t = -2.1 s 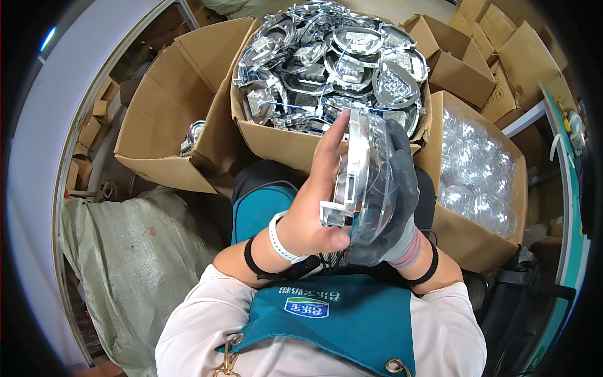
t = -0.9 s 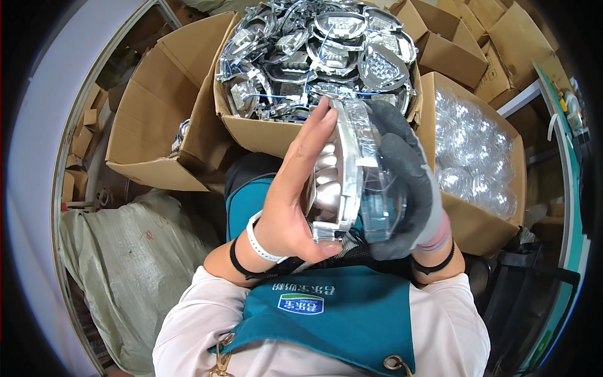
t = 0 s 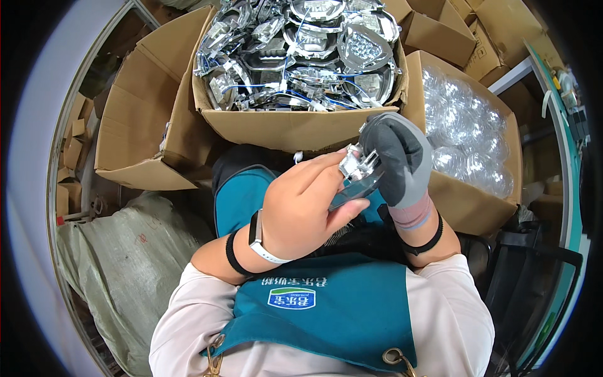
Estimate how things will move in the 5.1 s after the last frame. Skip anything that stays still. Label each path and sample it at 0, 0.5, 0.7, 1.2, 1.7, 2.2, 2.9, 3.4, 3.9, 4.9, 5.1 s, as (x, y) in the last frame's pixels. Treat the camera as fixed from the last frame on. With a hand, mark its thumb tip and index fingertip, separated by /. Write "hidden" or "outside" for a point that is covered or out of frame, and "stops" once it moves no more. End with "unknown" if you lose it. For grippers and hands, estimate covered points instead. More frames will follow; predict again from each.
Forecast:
chrome headlight reflector: (352, 168) (343, 153) (338, 141) (309, 105) (294, 142) (295, 154) (327, 131) (375, 135) (304, 86) hidden hidden
clear plastic headlight lens: (363, 186) (353, 175) (345, 165) (309, 104) (277, 156) (285, 166) (326, 152) (379, 168) (292, 90) hidden hidden
left hand: (355, 205)/(346, 168) (333, 190)/(307, 184) (310, 159)/(302, 159) (237, 110)/(270, 98) (236, 105)/(272, 109) (255, 117)/(285, 124) (296, 169)/(272, 114) (325, 172)/(332, 136) (233, 124)/(287, 109) (187, 68)/(177, 68) (241, 36)/(231, 28)
right hand: (370, 131)/(371, 140) (389, 111)/(376, 118) (389, 106)/(377, 104) (318, 165)/(328, 122) (305, 194)/(320, 123) (300, 202)/(300, 169) (401, 117)/(362, 102) (435, 90)/(430, 85) (446, 169)/(449, 161) (447, 167)/(449, 163) (441, 165)/(453, 144)

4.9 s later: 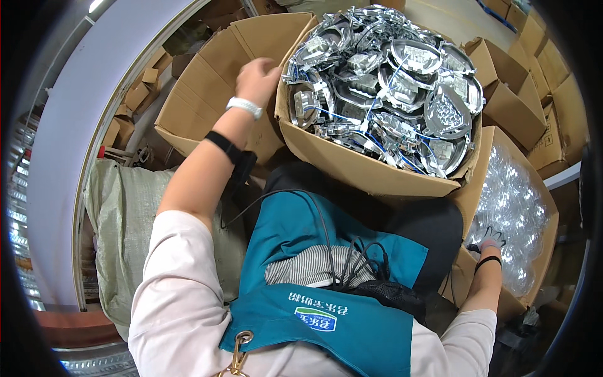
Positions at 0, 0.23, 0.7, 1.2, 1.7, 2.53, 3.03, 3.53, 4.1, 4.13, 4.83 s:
chrome headlight reflector: (330, 40) (334, 37) (337, 61) (356, 198) (349, 196) (388, 231) (397, 221) (386, 202) (371, 155) (370, 156) (366, 231)
clear plastic headlight lens: hidden hidden (504, 210) (383, 210) (375, 208) (390, 257) (397, 237) (390, 220) (368, 154) (366, 157) (362, 244)
left hand: (276, 70)/(266, 66) (337, 59)/(329, 47) (305, 61)/(306, 48) (306, 223)/(360, 142) (302, 238)/(356, 131) (377, 272)/(406, 185) (395, 247)/(391, 220) (372, 220)/(368, 191) (312, 134)/(335, 127) (313, 134)/(333, 126) (364, 239)/(347, 207)
right hand: (482, 248)/(485, 245) (476, 245)/(495, 228) (476, 224)/(519, 177) (335, 250)/(382, 144) (334, 271)/(397, 160) (417, 208)/(405, 189) (411, 194)/(419, 206) (441, 174)/(427, 172) (361, 210)/(379, 178) (360, 211)/(379, 178) (347, 259)/(378, 231)

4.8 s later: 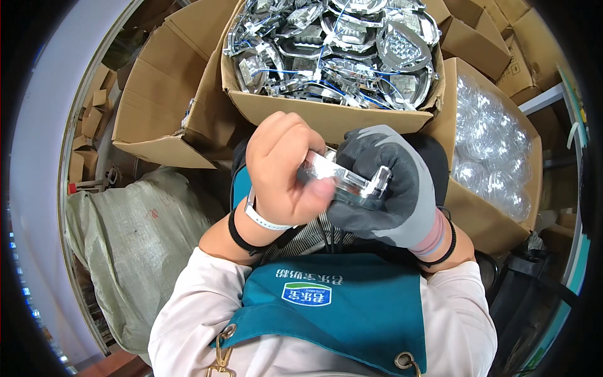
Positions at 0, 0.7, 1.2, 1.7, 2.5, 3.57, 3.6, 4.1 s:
chrome headlight reflector: (341, 172) (340, 172) (333, 151) (254, 85) (147, 99) hidden hidden hidden
clear plastic headlight lens: (341, 188) (335, 188) (320, 163) (234, 97) (145, 104) hidden hidden hidden
chrome headlight reflector: outside outside outside outside outside outside outside (408, 87)
clear plastic headlight lens: hidden hidden hidden hidden (488, 166) (413, 121) (418, 118) (413, 130)
left hand: (341, 180)/(313, 152) (321, 152)/(309, 148) (266, 94)/(289, 120) (264, 88)/(271, 95) (148, 102)/(140, 111) (373, 14)/(373, 11) (375, 14)/(375, 10) (410, 156)/(366, 46)
right hand: (330, 211)/(354, 169) (339, 209)/(348, 164) (466, 176)/(480, 164) (466, 184)/(479, 162) (509, 155)/(501, 146) (463, 106)/(402, 90) (465, 104)/(408, 87) (447, 115)/(402, 76)

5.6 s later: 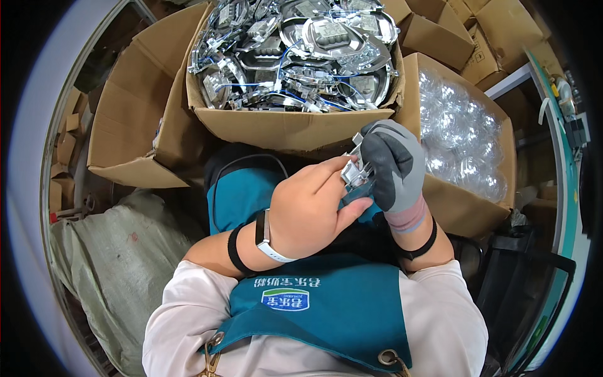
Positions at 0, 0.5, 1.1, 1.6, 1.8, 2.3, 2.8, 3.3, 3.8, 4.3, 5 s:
chrome headlight reflector: (356, 170) (344, 157) (322, 111) (305, 150) (307, 156) (254, 158) (140, 139) hidden hidden hidden hidden
clear plastic headlight lens: (361, 190) (350, 178) (320, 111) (290, 160) (292, 164) (243, 161) (138, 140) hidden hidden hidden hidden
chrome headlight reflector: (330, 36) (330, 36) (330, 36) (330, 36) (330, 36) (330, 36) (330, 36) (328, 32) (377, 61) (352, 143) (347, 152)
clear plastic headlight lens: hidden hidden hidden hidden hidden hidden hidden hidden (376, 99) (368, 155) (379, 156)
left hand: (357, 205)/(348, 178) (321, 186)/(310, 160) (226, 104)/(264, 92) (242, 96)/(277, 121) (262, 105)/(295, 122) (220, 119)/(249, 115) (121, 124)/(130, 130) (329, 64)/(335, 46) (354, 55)/(357, 60) (348, 257)/(340, 88) (363, 254)/(335, 99)
right hand: (362, 144)/(365, 142) (389, 120)/(373, 127) (321, 178)/(330, 129) (306, 203)/(330, 113) (305, 204)/(306, 144) (323, 223)/(333, 151) (448, 131)/(470, 127) (445, 121)/(469, 116) (359, 153)/(403, 89) (307, 209)/(342, 110) (355, 244)/(351, 115)

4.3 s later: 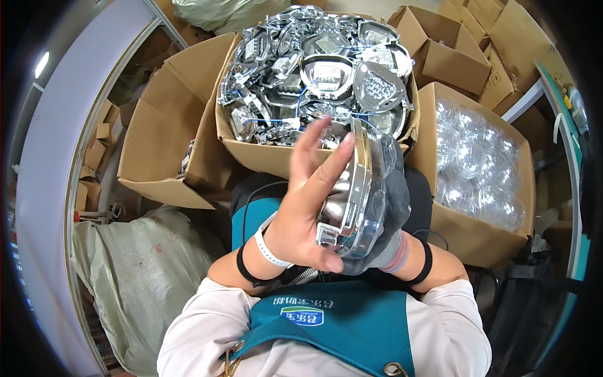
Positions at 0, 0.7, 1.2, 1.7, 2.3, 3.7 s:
chrome headlight reflector: (344, 188) (338, 196) (373, 209) (380, 199) (338, 142) (176, 139)
clear plastic headlight lens: (372, 193) (378, 195) (385, 223) (378, 215) (336, 139) (171, 145)
left hand: (342, 282)/(344, 134) (350, 280)/(341, 143) (381, 241)/(388, 177) (373, 229)/(366, 210) (269, 136)/(289, 117) (150, 138)/(167, 124)
right hand: (316, 240)/(351, 151) (355, 272)/(354, 158) (390, 176)/(381, 180) (395, 171)/(389, 171) (358, 196)/(365, 131) (417, 165)/(429, 131)

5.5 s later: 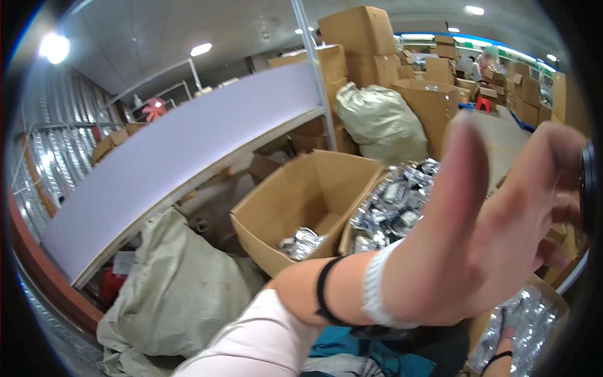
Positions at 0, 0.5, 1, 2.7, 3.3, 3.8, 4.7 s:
chrome headlight reflector: hidden hidden hidden (416, 297) (396, 329) (396, 328) (408, 350)
clear plastic headlight lens: hidden hidden hidden (429, 306) (415, 337) (418, 337) (409, 359)
right hand: (504, 311)/(522, 301) (501, 306)/(528, 293) (441, 325)/(480, 287) (410, 325)/(435, 291) (373, 367)/(417, 310) (376, 374)/(425, 313) (431, 330)/(426, 333)

